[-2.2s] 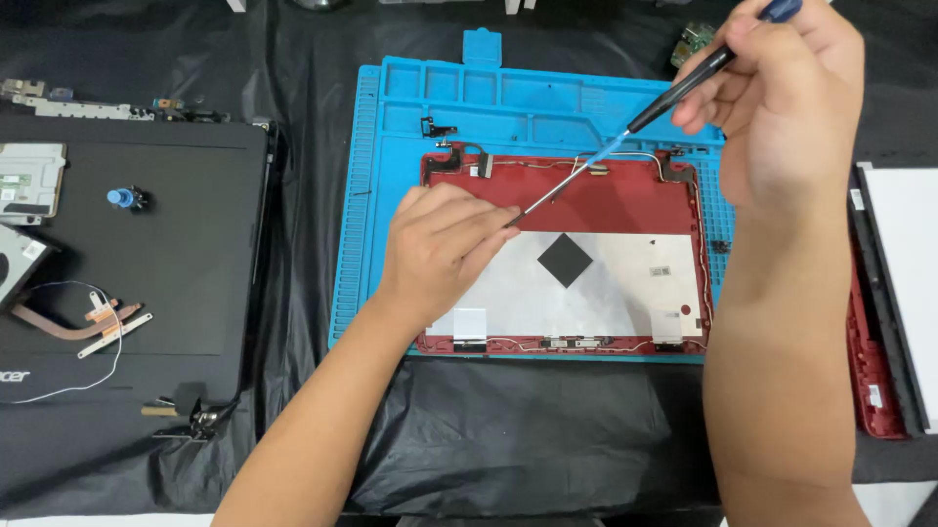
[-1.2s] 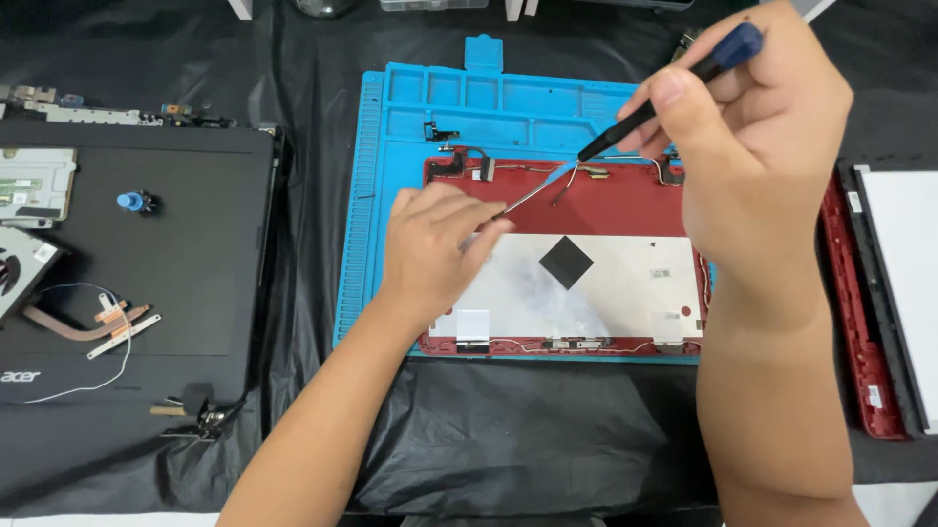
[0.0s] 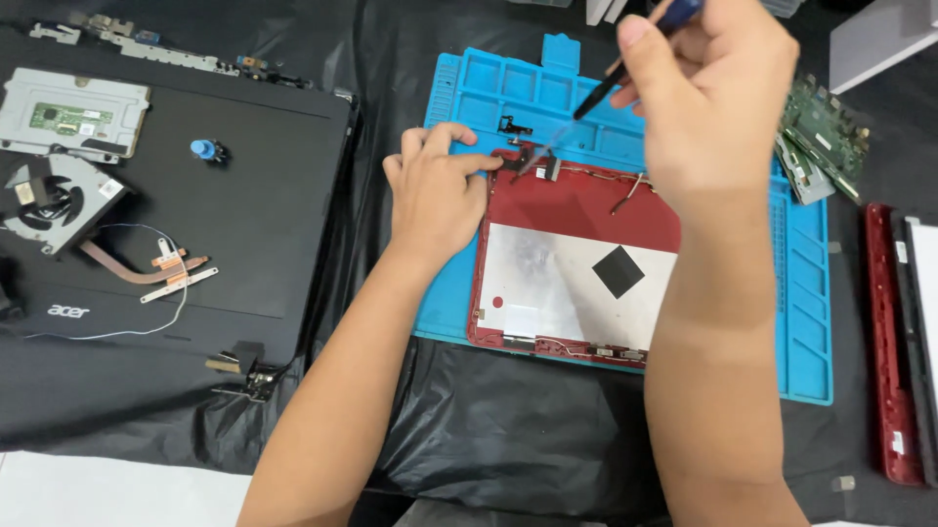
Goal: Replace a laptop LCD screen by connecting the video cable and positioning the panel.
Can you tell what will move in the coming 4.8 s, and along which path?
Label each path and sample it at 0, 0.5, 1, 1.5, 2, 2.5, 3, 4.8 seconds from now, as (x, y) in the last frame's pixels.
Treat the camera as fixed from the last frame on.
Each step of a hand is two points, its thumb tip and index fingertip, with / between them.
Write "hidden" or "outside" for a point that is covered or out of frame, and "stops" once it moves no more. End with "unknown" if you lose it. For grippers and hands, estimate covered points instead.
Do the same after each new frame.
black screwdriver with blue cap and blue tape: (591, 101) (562, 101) (554, 106) (551, 108) (548, 109) (544, 102) (542, 104) hidden
left hand: (474, 180)/(497, 167) (479, 178)/(497, 164) (481, 185)/(497, 162) (483, 188)/(499, 164) (483, 190)/(499, 162) (482, 193)/(496, 163) (478, 196)/(493, 155) (520, 224)/(506, 178)
right hand: (633, 17)/(643, 24) (588, 26)/(602, 34) (567, 45)/(594, 33) (552, 54)/outside (552, 58)/(568, 12) (574, 73)/outside (568, 62)/(564, 11) unknown

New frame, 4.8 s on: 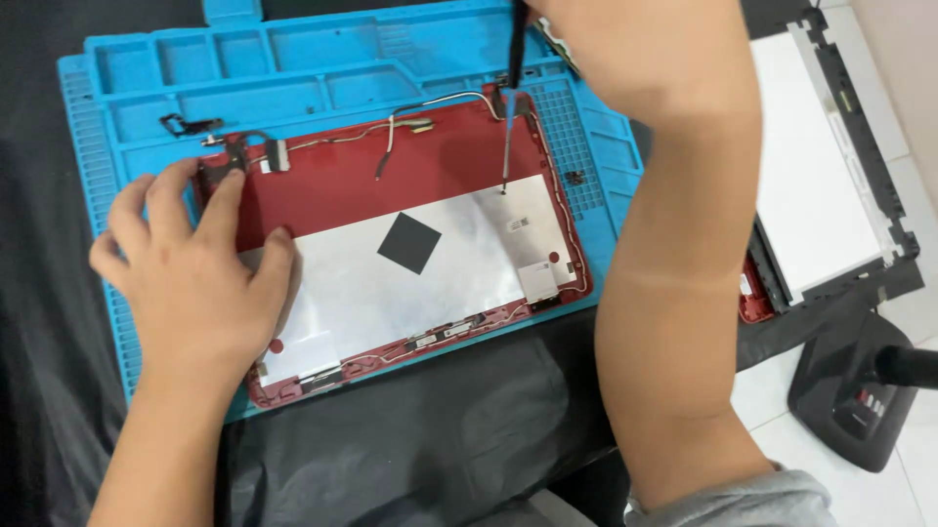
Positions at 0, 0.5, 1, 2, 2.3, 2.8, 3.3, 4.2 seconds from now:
black screwdriver with blue cap and blue tape: hidden (442, 30) (433, 34) (409, 49) (390, 65) (369, 80) (340, 103) (306, 127)
tiny black screw: hidden (351, 213) (322, 234) (319, 235) (319, 241) (311, 249) (299, 257) (293, 267)
left hand: (282, 238)/(235, 186) (342, 249)/(328, 191) (327, 249)/(318, 235) (331, 252)/(325, 243) (332, 254)/(325, 245) (336, 257)/(325, 252) (330, 258)/(316, 259) (331, 263)/(314, 261)

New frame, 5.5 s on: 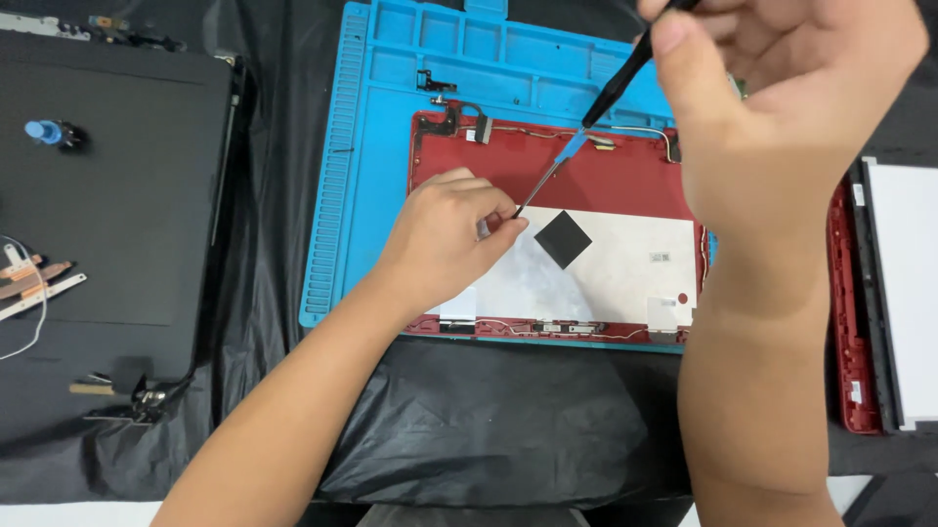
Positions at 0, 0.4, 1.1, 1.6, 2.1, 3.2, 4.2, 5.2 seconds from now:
black screwdriver with blue cap and blue tape: (599, 108) (589, 98) (479, 4) (481, 1) outside (489, 7) (483, 12) (483, 3)
left hand: (520, 226)/(506, 222) (522, 213)/(496, 191) (469, 185)/(427, 123) (472, 184)/(432, 118) (471, 185)/(443, 114) stops
right hand: (683, 48)/(707, 3) (659, 53)/outside outside outside outside outside outside outside

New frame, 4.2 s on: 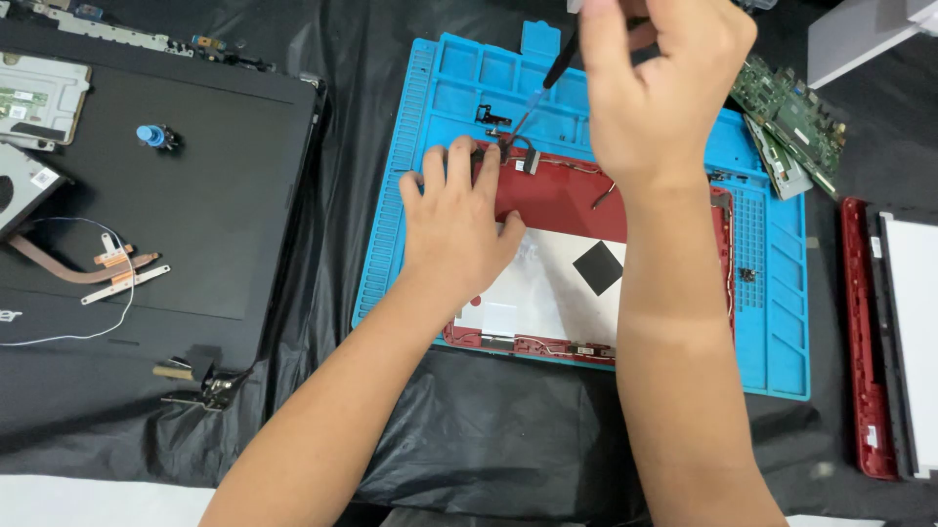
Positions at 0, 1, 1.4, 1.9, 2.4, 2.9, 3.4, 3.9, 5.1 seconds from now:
black screwdriver with blue cap and blue tape: (555, 72) (556, 64) (553, 67) (554, 68) (546, 69) (548, 77) (557, 86) (605, 81) (568, 96)
left hand: (511, 219)/(488, 148) (513, 219)/(492, 151) (513, 220)/(490, 152) (511, 218)/(490, 151) (515, 219)/(484, 153) (515, 218)/(487, 156) (508, 211)/(484, 156) (492, 204)/(480, 155) (495, 212)/(487, 155)
right hand: outside outside outside outside/(597, 11) (579, 17)/(571, 12) (569, 28)/(568, 13) (579, 29)/(569, 32) (647, 35)/(637, 33) (594, 49)/(599, 44)

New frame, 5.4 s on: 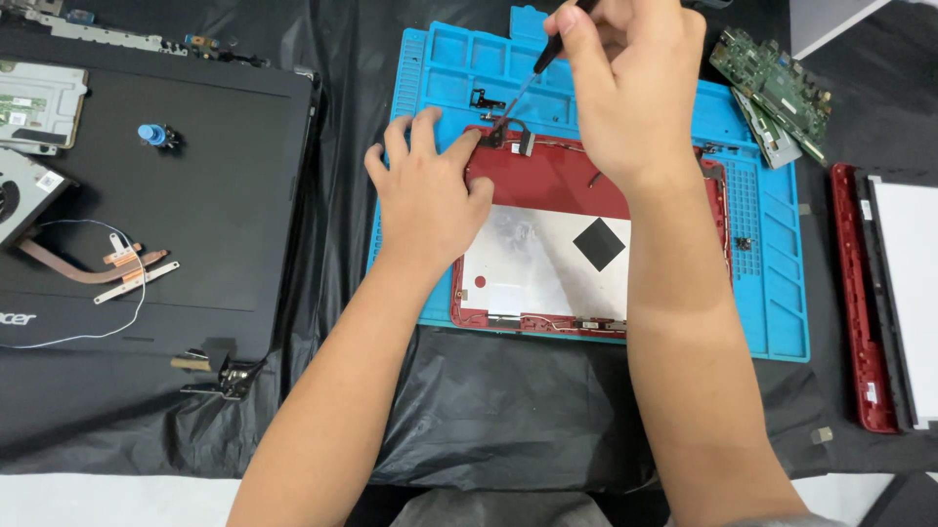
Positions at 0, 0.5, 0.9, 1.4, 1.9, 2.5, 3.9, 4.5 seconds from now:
black screwdriver with blue cap and blue tape: (547, 56) (547, 55) (565, 51) (688, 269) (652, 301) (644, 290) (624, 294) (604, 299)
left hand: (478, 184)/(474, 133) (478, 184)/(475, 133) (476, 185)/(474, 137) (502, 195)/(508, 149) (562, 295)/(568, 283) (562, 283)/(570, 271) (550, 274)/(565, 258) (539, 266)/(547, 257)
right hand: (570, 8)/outside (573, 11)/outside (600, 9)/outside (722, 288)/(754, 283) (680, 331)/(688, 312) (760, 212)/(767, 186) (752, 264)/(754, 253) (756, 260)/(761, 250)

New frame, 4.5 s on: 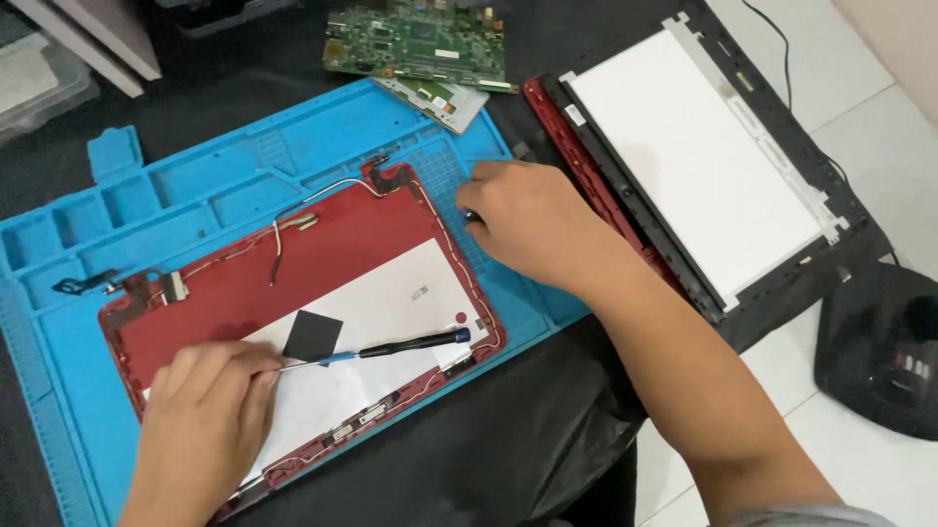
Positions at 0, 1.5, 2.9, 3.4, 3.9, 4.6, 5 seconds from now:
black screwdriver with blue cap and blue tape: (374, 351) (361, 349) (303, 385) (259, 413) (238, 428) (313, 373) (256, 354)
left hand: (276, 376)/(273, 364) (267, 384)/(269, 368) (277, 397)/(269, 390) (274, 406)/(267, 394) (270, 407)/(266, 398) (273, 397)/(268, 378) (169, 331)/(164, 313)
right hand: (475, 227)/(473, 213) (376, 376)/(366, 348) (369, 381)/(279, 383) (353, 376)/(317, 363) (352, 369)/(338, 354) (363, 367)/(344, 351) (651, 265)/(691, 201)

